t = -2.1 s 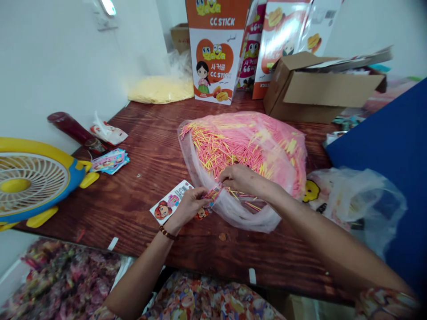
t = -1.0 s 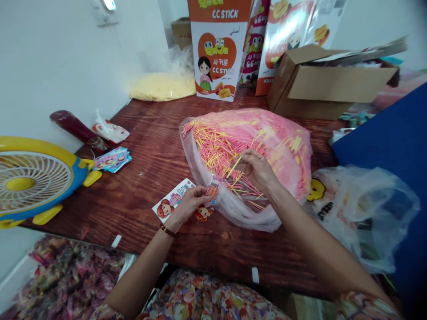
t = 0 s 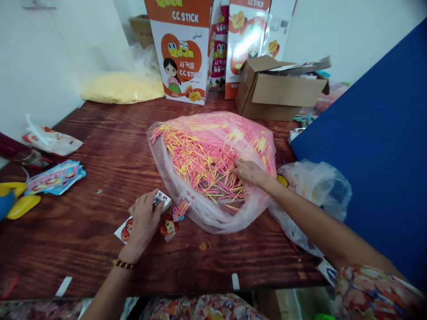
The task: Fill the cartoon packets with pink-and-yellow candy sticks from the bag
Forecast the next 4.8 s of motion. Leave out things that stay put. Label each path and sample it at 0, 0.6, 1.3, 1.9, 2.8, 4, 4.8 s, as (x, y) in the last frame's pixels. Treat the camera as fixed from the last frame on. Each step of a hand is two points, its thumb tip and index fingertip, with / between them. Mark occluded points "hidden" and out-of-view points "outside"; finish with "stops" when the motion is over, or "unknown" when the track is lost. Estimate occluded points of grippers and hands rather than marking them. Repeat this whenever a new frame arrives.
clear cartoon packet: (141, 218) (141, 218) (141, 218) (142, 219) (139, 217) (173, 232) (180, 229)
bunch of pink candy sticks: hidden hidden (231, 175) (232, 172) (231, 178) hidden (209, 180)
left hand: (160, 201)/(158, 191) (150, 204)/(147, 199) (153, 203)/(149, 199) (152, 200)/(144, 200) (150, 197)/(142, 198) (189, 204)/(184, 211) (191, 201)/(190, 210)
right hand: (238, 173)/(235, 174) (236, 171)/(233, 174) (223, 174)/(222, 174) (227, 174)/(227, 178) (225, 181)/(224, 180) (192, 195)/(190, 197) (209, 173)/(201, 170)

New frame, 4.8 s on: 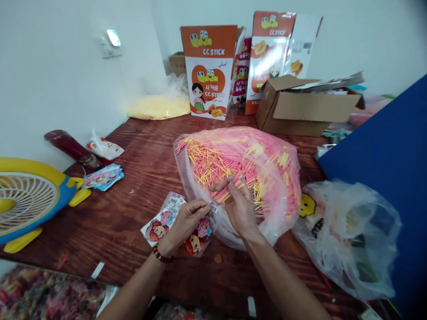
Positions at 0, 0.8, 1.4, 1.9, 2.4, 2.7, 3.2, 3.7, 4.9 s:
clear cartoon packet: (200, 232) (206, 216) (192, 224) (200, 215) stops
bunch of pink candy sticks: (229, 189) (211, 206) hidden hidden hidden hidden hidden hidden hidden
left hand: (210, 207)/(209, 216) (211, 202)/(212, 203) (186, 218)/(189, 209) (198, 226)/(201, 209) (200, 230)/(200, 211) (199, 230)/(198, 212) (197, 231)/(196, 213) (196, 232)/(195, 214) (224, 195)/(227, 203)
right hand: (230, 182)/(222, 179) (221, 203)/(216, 196) (207, 214)/(209, 223) (231, 199)/(228, 203) (260, 192)/(257, 193) (263, 193)/(257, 191) (257, 191)/(255, 191) (252, 185)/(250, 185) (234, 188)/(236, 192)

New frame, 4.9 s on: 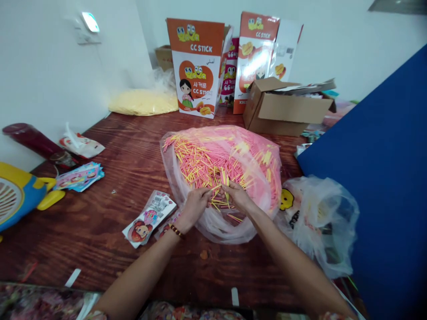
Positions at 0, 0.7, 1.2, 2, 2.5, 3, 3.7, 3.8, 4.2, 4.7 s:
clear cartoon packet: (149, 219) (149, 219) (149, 219) (156, 214) (150, 219) (146, 220) (180, 229) (182, 229) (198, 220) (201, 215)
bunch of yellow and pink candy sticks: (225, 180) (234, 186) (234, 186) (233, 187) (234, 192) (228, 193) (203, 194) (204, 195) (226, 183) (214, 191)
left hand: (210, 192)/(213, 200) (192, 203)/(195, 197) (154, 203)/(155, 200) (157, 201)/(152, 198) (156, 200)/(153, 202) (151, 196)/(151, 197) (199, 205)/(192, 216) (200, 206)/(193, 217) (202, 204)/(194, 216) (204, 200)/(204, 207)
right hand: (220, 186)/(222, 189) (227, 189)/(228, 188) (233, 193)/(231, 195) (228, 190)/(229, 191) (229, 190)/(229, 189) (224, 193)/(225, 195) (203, 201)/(202, 203) (204, 199)/(205, 202) (226, 177)/(223, 176) (209, 191)/(206, 186)

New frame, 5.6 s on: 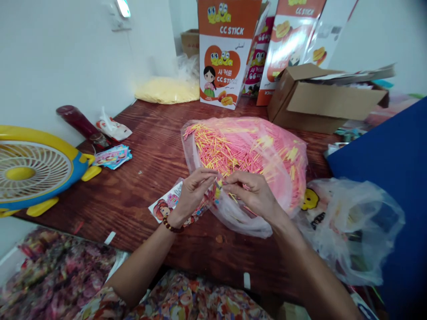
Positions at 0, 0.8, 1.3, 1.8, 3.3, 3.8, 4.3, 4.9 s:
clear cartoon packet: (209, 197) (195, 211) (194, 212) (194, 212) (194, 212) hidden hidden hidden
clear cartoon packet: (167, 204) (167, 204) (167, 204) (182, 197) (190, 208) (211, 219) (219, 218) (213, 220)
bunch of pink candy sticks: hidden hidden hidden hidden hidden (248, 178) (249, 177) (229, 187)
left hand: (214, 177)/(219, 178) (178, 186)/(174, 181) (179, 186)/(178, 187) (179, 183)/(177, 184) (184, 184)/(179, 184) (205, 193)/(200, 195) (223, 193)/(218, 200) (219, 200)/(211, 208)
right hand: (225, 182)/(225, 186) (218, 192)/(220, 195) (262, 172)/(257, 172) (264, 172)/(254, 169) (242, 175)/(248, 180) (241, 181)/(240, 182) (242, 180)/(239, 181) (227, 194)/(228, 197)

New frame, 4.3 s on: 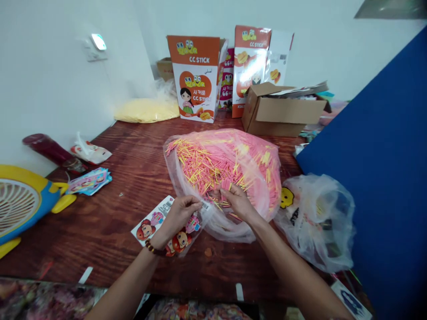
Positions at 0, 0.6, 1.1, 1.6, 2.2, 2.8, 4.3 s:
clear cartoon packet: (188, 228) (189, 233) (189, 234) (185, 233) (192, 226) (196, 224) (201, 212)
bunch of pink candy sticks: (226, 185) (210, 197) hidden hidden (215, 189) (216, 192) (209, 195)
left hand: (204, 204)/(200, 211) (202, 211)/(194, 221) (199, 216)/(195, 221) (195, 210)/(192, 221) (199, 208)/(197, 219) (200, 205)/(194, 218) (202, 199)/(202, 207)
right hand: (220, 189)/(219, 190) (209, 204)/(210, 208) (226, 190)/(224, 190) unknown

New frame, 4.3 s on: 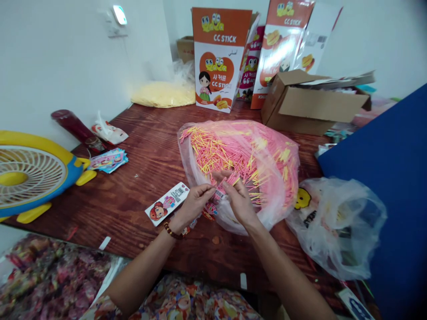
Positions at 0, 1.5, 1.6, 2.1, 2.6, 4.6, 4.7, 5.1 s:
clear cartoon packet: (214, 202) (207, 196) (207, 197) (208, 197) (197, 204) (188, 216) stops
bunch of pink candy sticks: (225, 186) (209, 192) (209, 192) (209, 192) (201, 198) hidden hidden hidden
left hand: (216, 190)/(215, 197) (208, 184)/(210, 182) (212, 193)/(212, 189) (215, 198)/(212, 200) (201, 203)/(201, 205) (177, 190)/(175, 188) stops
right hand: (224, 182)/(220, 175) (223, 181)/(223, 184) (223, 182)/(223, 185) (215, 190)/(218, 196) (208, 191)/(211, 198) unknown

